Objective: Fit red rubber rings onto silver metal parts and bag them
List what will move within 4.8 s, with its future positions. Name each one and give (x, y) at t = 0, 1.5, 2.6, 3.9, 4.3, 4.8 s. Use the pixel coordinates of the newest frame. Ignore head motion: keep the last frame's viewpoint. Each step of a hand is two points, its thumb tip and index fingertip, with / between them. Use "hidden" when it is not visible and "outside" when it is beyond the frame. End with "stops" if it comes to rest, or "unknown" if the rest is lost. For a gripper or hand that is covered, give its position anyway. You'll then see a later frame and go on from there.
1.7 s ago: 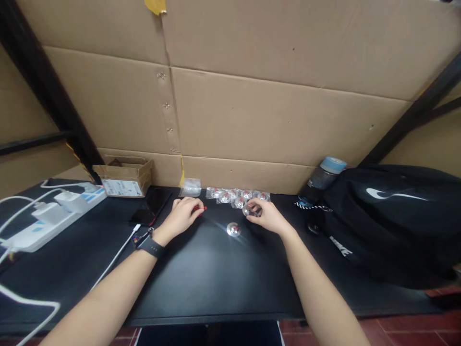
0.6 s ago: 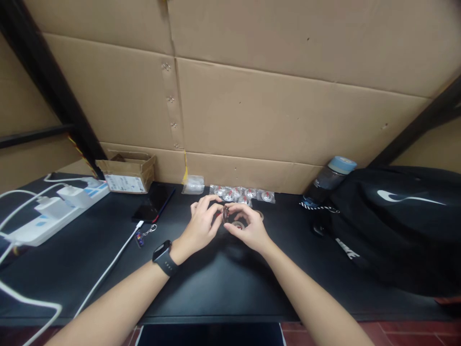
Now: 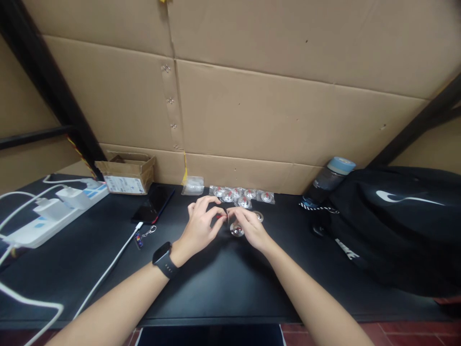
silver metal disc: (236, 229) (226, 217) (233, 216) (243, 207) (243, 211) (247, 231)
silver metal disc: (228, 216) (228, 217) (233, 216) (243, 207) (243, 210) (247, 230)
small red rubber piece: (223, 216) (232, 218) (239, 217) (248, 208) (248, 211) hidden
small clear plastic bag: hidden hidden (194, 183) (214, 201) (214, 212) (230, 221)
left hand: (222, 217)/(224, 217) (224, 215)/(225, 216) (191, 202)/(192, 198) (206, 211)/(211, 210) (216, 235)/(221, 231) (228, 249)/(239, 236)
right hand: (233, 214)/(228, 218) (231, 216)/(231, 218) (230, 224)/(229, 208) (238, 215)/(238, 200) (241, 219)/(237, 204) (244, 245)/(247, 233)

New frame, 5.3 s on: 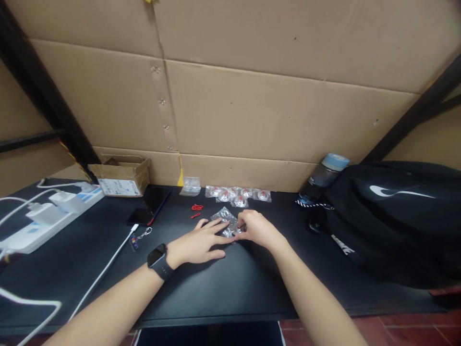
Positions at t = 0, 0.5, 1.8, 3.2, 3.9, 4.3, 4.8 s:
silver metal disc: (237, 229) (232, 227) (223, 219) (226, 217) hidden hidden hidden
silver metal disc: (238, 228) (233, 227) (223, 219) (226, 217) hidden hidden hidden
small red rubber piece: hidden hidden hidden hidden hidden (197, 214) (212, 215)
left hand: (223, 255)/(237, 239) (223, 253)/(237, 241) (214, 227)/(217, 221) (214, 218)/(218, 209) (198, 206)/(200, 201) (198, 215)/(196, 215) (212, 215)/(211, 217)
right hand: (237, 238)/(241, 228) (238, 232)/(239, 219) (235, 223)/(231, 218) (230, 221)/(228, 207) unknown

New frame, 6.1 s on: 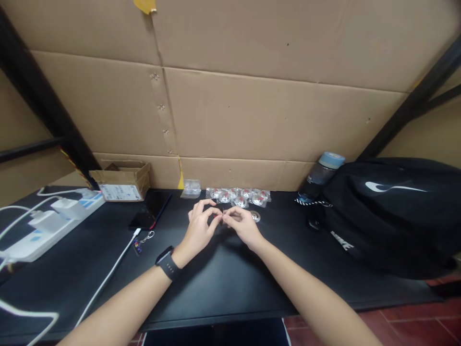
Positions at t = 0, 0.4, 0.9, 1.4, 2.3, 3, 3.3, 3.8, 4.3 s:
silver metal disc: (223, 217) (224, 217) (220, 226) (225, 231) stops
small red rubber piece: (220, 217) (220, 217) (225, 225) (226, 229) (226, 229) (226, 229) (226, 229) (226, 229) hidden
silver metal disc: (256, 217) (256, 217) (256, 217) (251, 215) (249, 208) (224, 211) (221, 212) (221, 214) (221, 223)
small red rubber piece: hidden hidden hidden (198, 210) (211, 209) (219, 211) (218, 212) (217, 215) (225, 220)
left hand: (220, 216)/(222, 217) (220, 215)/(221, 216) (224, 229)/(225, 220) (195, 212)/(197, 209) (209, 210)/(209, 211) (219, 214)/(222, 214) (217, 215)/(221, 213) (218, 214)/(219, 215) (223, 223)/(223, 220)
right hand: (223, 217)/(226, 218) (225, 216)/(223, 220) (227, 222)/(228, 225) (245, 219)/(245, 213) (246, 215)/(245, 206) (224, 223)/(225, 212) (222, 225)/(224, 213) (226, 215)/(223, 216) (227, 216)/(225, 219)

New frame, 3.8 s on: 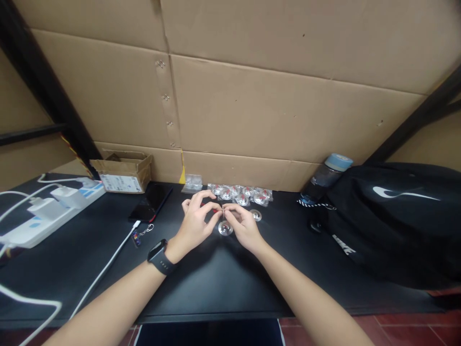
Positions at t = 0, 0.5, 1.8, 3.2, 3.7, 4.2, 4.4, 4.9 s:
silver metal disc: (225, 228) (225, 228) (224, 212) (235, 206) (237, 205) (245, 200) (245, 204) (248, 222)
small red rubber piece: (226, 227) hidden (218, 211) (229, 205) (230, 204) (237, 199) hidden hidden
silver metal disc: (223, 211) (222, 220) (226, 212) (236, 205) (237, 204) (245, 200) (245, 204) (249, 221)
small red rubber piece: (218, 211) (225, 217) (230, 212) (242, 206) (242, 205) (250, 202) (249, 206) hidden
small clear plastic bag: hidden hidden hidden (193, 182) (193, 184) (231, 210) (234, 219) (231, 216)
left hand: (218, 211)/(220, 212) (224, 220)/(224, 217) (222, 212)/(221, 214) (195, 198)/(196, 194) (194, 196)/(195, 192) (224, 221)/(226, 218) (228, 233)/(228, 231) (230, 241)/(238, 230)
right hand: (227, 212)/(224, 213) (228, 214)/(226, 216) (228, 213)/(227, 212) (233, 213)/(233, 200) (235, 212)/(235, 199) (242, 206)/(241, 193) (241, 210)/(239, 197) (244, 235)/(239, 221)

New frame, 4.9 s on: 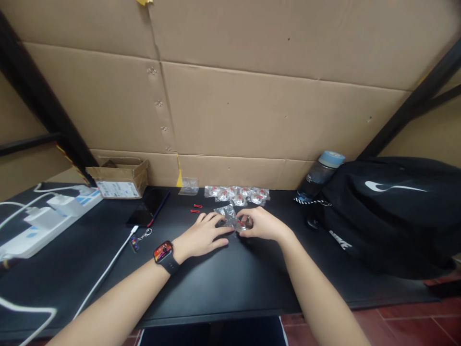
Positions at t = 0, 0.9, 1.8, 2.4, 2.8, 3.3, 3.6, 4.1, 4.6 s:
silver metal disc: (245, 222) (232, 223) (226, 222) (227, 220) (225, 217) (224, 214) (264, 201) hidden hidden
silver metal disc: (246, 221) (233, 222) (226, 222) (227, 220) (225, 217) (224, 214) (264, 201) hidden hidden
small clear plastic bag: (228, 217) (227, 219) (226, 228) (225, 220) (222, 217) (223, 214) (263, 201) hidden hidden
silver metal disc: (253, 215) (253, 215) (253, 215) (253, 215) (253, 215) (253, 215) (253, 215) (254, 213) (248, 207)
small red rubber piece: (195, 211) (195, 211) hidden hidden hidden hidden hidden (197, 213) (205, 216)
left hand: (228, 242)/(236, 230) (227, 247)/(237, 234) (218, 223)/(220, 221) (215, 218)/(217, 212) (219, 221)/(223, 211) (217, 215)/(216, 203) (196, 205)/(199, 203) (195, 214)/(196, 213) (205, 214)/(203, 216)
right hand: (242, 235)/(236, 221) (236, 224)/(232, 210) (235, 227)/(233, 221) (236, 221)/(229, 218) (230, 220)/(226, 216) (230, 217)/(230, 213) (266, 205)/(267, 201) (255, 218)/(253, 208) (248, 216)/(246, 200)

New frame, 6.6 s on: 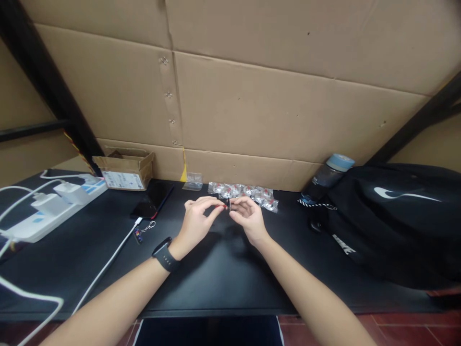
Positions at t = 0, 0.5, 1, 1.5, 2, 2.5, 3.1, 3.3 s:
silver metal disc: (228, 205) (227, 209) (226, 209) (222, 219) (225, 226) stops
small red rubber piece: (224, 206) (223, 209) (222, 210) (226, 220) (228, 224) stops
left hand: (222, 207)/(224, 206) (222, 209)/(223, 210) (221, 209)/(223, 209) (224, 224)/(226, 217) (201, 205)/(206, 198) (203, 206)/(203, 208) (208, 204)/(208, 206) (211, 204)/(212, 204)
right hand: (230, 214)/(237, 205) (226, 220)/(231, 209) (227, 212)/(226, 210) (230, 216)/(228, 217) (231, 223)/(231, 224) (255, 219)/(253, 208) (254, 224)/(247, 212) (252, 224)/(247, 211)

